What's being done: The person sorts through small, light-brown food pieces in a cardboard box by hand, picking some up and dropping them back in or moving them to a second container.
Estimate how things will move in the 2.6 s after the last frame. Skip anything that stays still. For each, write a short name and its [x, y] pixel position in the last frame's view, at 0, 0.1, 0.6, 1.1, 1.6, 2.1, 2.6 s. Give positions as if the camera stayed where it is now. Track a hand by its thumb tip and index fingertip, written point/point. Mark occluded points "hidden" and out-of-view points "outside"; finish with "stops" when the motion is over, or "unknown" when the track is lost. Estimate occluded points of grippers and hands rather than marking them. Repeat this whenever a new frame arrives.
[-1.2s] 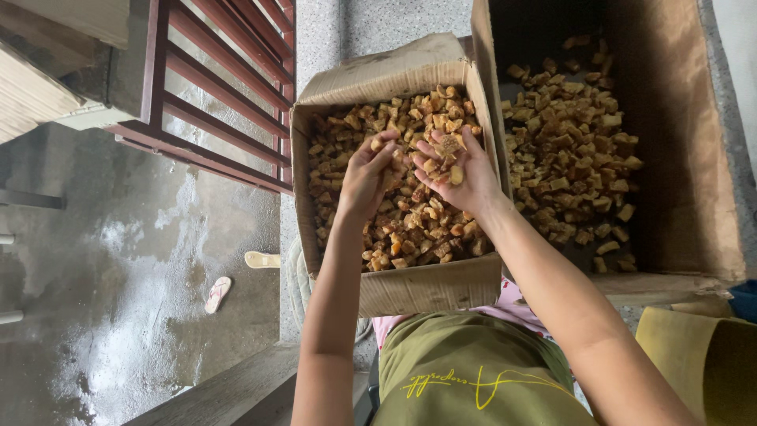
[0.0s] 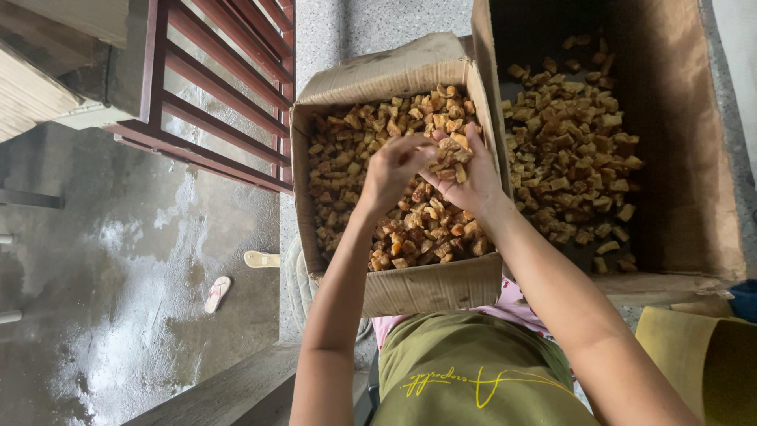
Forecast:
handful of light-brown food pieces: [450, 157] [452, 156] [447, 155] [447, 155] [447, 156] [445, 157] [629, 127]
left hand: [424, 150]/[427, 138] [439, 152]/[440, 131] [372, 148]/[365, 122] [397, 145]/[404, 133] [393, 144]/[383, 113] [395, 137]/[389, 107] [367, 150]/[351, 136]
right hand: [476, 123]/[437, 135] [475, 123]/[435, 134] [470, 128]/[442, 131] [476, 130]/[436, 127] [470, 129]/[432, 128] [468, 123]/[425, 129] [640, 87]/[638, 108]

